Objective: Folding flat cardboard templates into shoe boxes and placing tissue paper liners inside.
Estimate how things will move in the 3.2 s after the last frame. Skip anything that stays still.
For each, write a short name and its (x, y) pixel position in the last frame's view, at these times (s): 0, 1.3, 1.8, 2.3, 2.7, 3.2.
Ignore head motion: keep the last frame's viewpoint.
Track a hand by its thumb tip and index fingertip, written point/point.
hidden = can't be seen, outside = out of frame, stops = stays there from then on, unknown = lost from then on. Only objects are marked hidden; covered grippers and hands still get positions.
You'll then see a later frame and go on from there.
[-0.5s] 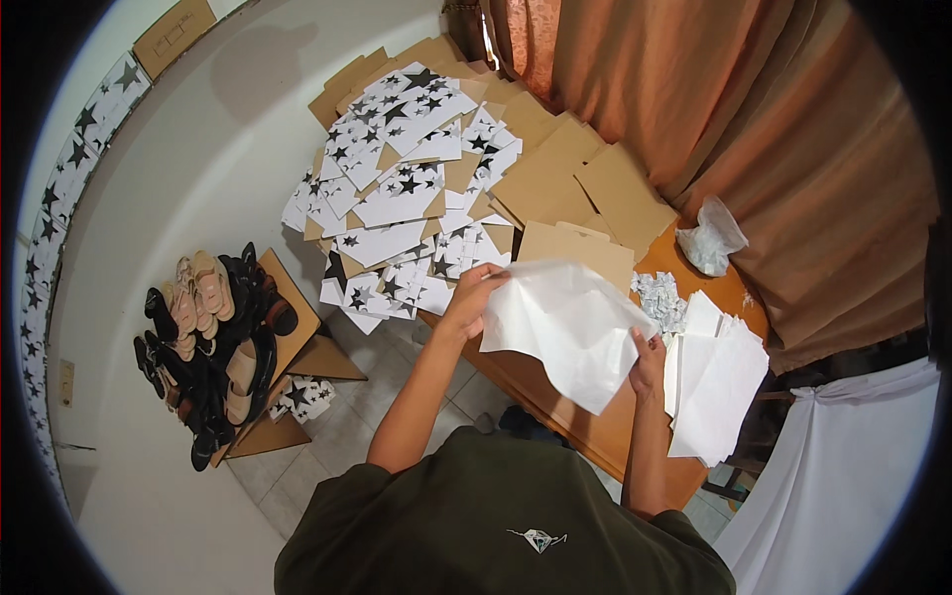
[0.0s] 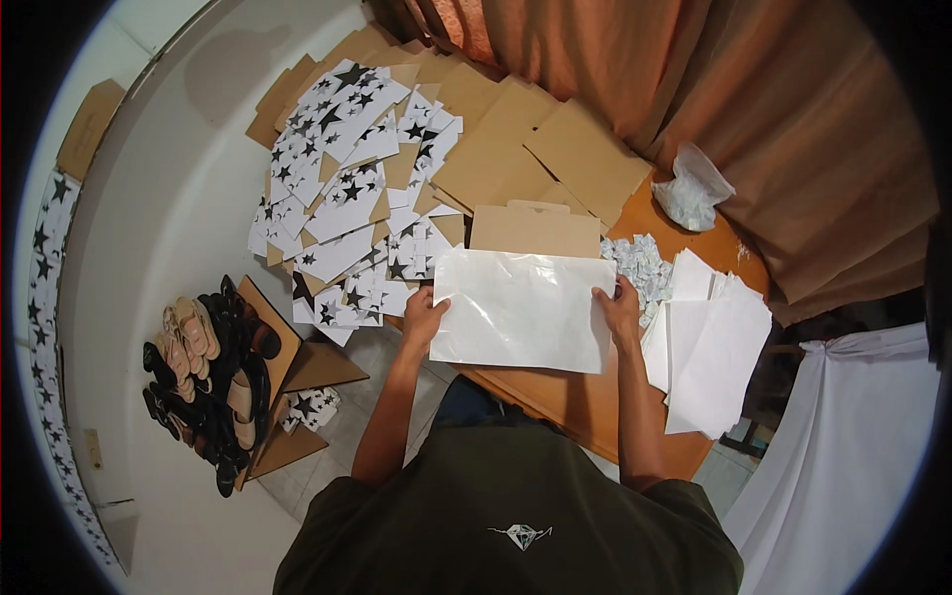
white tissue paper sheet: (522, 309) (520, 290) stops
left hand: (448, 300)/(445, 292) (494, 308)/(508, 279) (497, 310)/(510, 280) (493, 311)/(513, 277) (487, 303)/(514, 274) (488, 299)/(510, 271)
right hand: (592, 292)/(600, 277) (534, 309)/(541, 281) (538, 307)/(542, 279) (541, 310)/(541, 280) (547, 301)/(542, 274) (546, 297)/(542, 272)

